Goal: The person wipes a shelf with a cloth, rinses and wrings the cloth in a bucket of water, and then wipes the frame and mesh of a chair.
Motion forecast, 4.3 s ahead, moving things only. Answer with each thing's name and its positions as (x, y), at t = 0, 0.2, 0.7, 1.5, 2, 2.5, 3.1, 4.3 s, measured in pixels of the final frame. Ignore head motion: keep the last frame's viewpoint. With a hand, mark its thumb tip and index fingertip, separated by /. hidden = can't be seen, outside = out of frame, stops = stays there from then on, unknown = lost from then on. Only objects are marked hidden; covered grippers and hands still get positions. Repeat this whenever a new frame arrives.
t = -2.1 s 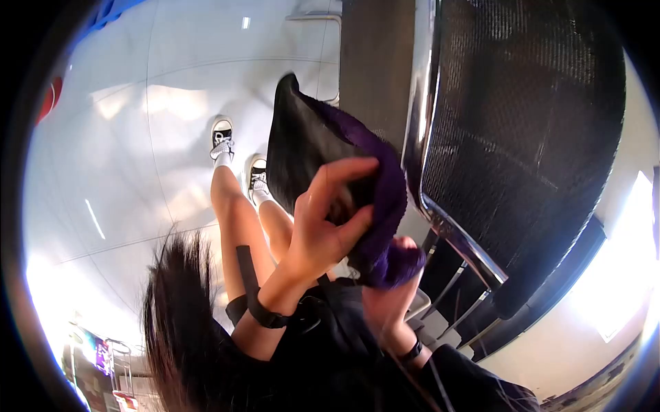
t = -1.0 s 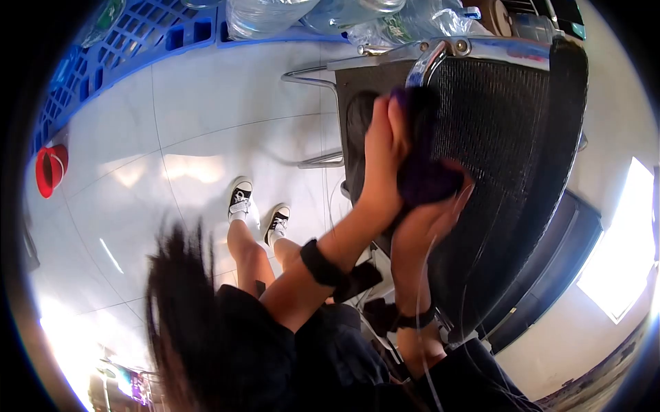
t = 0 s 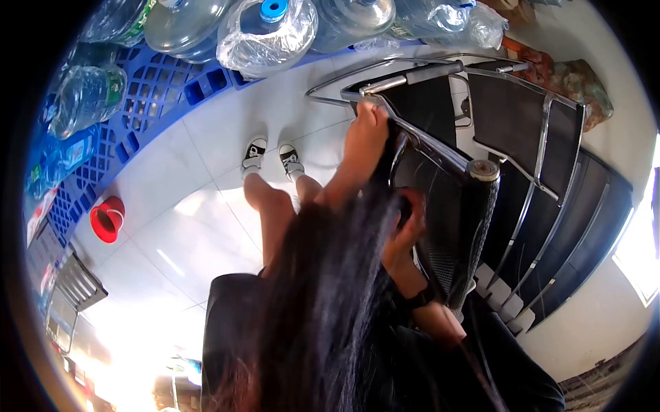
purple and dark gray cloth: (390, 170) (368, 199) (409, 150) (367, 134) (377, 129) (378, 114) (382, 125) (336, 126)
left hand: (380, 112)/(374, 112) (357, 135)/(360, 137) (444, 185)/(448, 168) (353, 116)/(380, 103) (367, 153)/(388, 134) (382, 129)/(397, 110) (389, 128)/(401, 111) (352, 90)/(363, 82)
right hand: (392, 206)/(402, 190) (395, 204)/(403, 187) (416, 236)/(417, 216) (363, 174)/(387, 176) (379, 154)/(392, 177) (379, 130)/(393, 143) (388, 137)/(401, 152) (347, 125)/(367, 141)

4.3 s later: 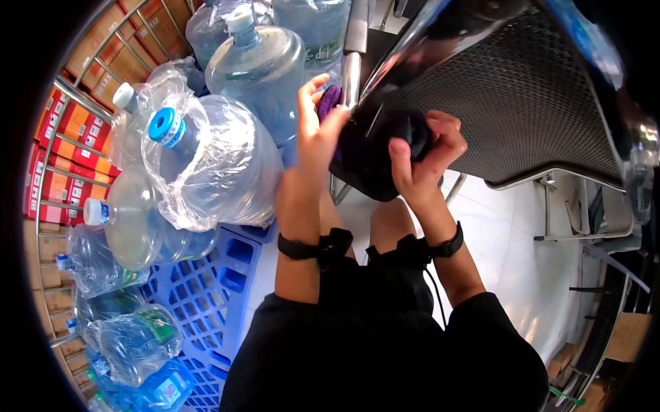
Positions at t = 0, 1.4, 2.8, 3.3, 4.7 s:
purple and dark gray cloth: (373, 149) (346, 157) (363, 190) (379, 171) (384, 186)
left hand: (335, 94)/(335, 75) (349, 92)/(360, 100) (347, 176)/(344, 162) (383, 172)/(373, 149) (379, 160)/(370, 150)
right hand: (384, 127)/(430, 109) (368, 140)/(365, 136) (376, 178)/(381, 175) (405, 175)/(414, 168) (401, 185)/(399, 180)

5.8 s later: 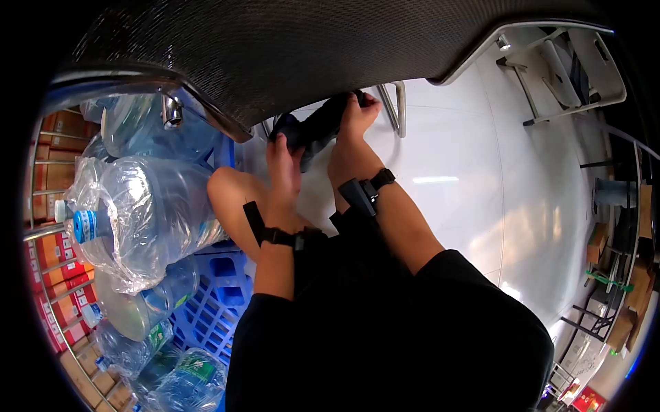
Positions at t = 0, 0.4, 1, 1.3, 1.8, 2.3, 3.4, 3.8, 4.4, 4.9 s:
purple and dark gray cloth: (315, 128) (259, 138) (366, 112) (379, 121) (376, 99) (388, 124) (390, 107) (394, 133) (436, 119) (452, 106)
left hand: (277, 134)/(281, 130) (236, 152)/(249, 142) (331, 114)/(340, 110) (349, 113)/(358, 117) (343, 98)/(359, 98) (367, 107)/(379, 112) (364, 104)/(374, 109) (385, 120)/(390, 123) (412, 108)/(405, 94) (454, 87)/(442, 77)
right hand: (347, 93)/(361, 94) (280, 121)/(296, 113) (406, 87)/(421, 87) (414, 99)/(421, 97) (407, 92)/(416, 89) (411, 127)/(417, 125) (400, 117)/(415, 102) (405, 140)/(412, 130) (459, 113)/(468, 108) (473, 88)/(478, 88)

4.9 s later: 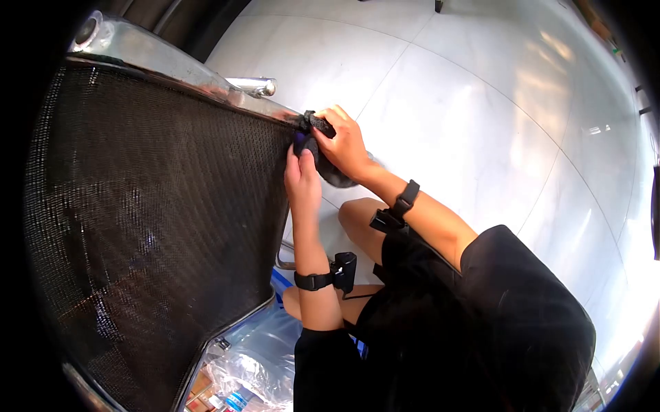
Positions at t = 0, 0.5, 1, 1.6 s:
purple and dark gray cloth: (320, 152) (311, 153) (281, 131) (251, 118)
left hand: (300, 146)/(295, 138) (290, 147)/(289, 136) (280, 149)/(275, 129) (262, 152)/(255, 137)
right hand: (309, 124)/(313, 114) (305, 122)/(307, 114) (276, 124)/(275, 112) (242, 112)/(242, 98)

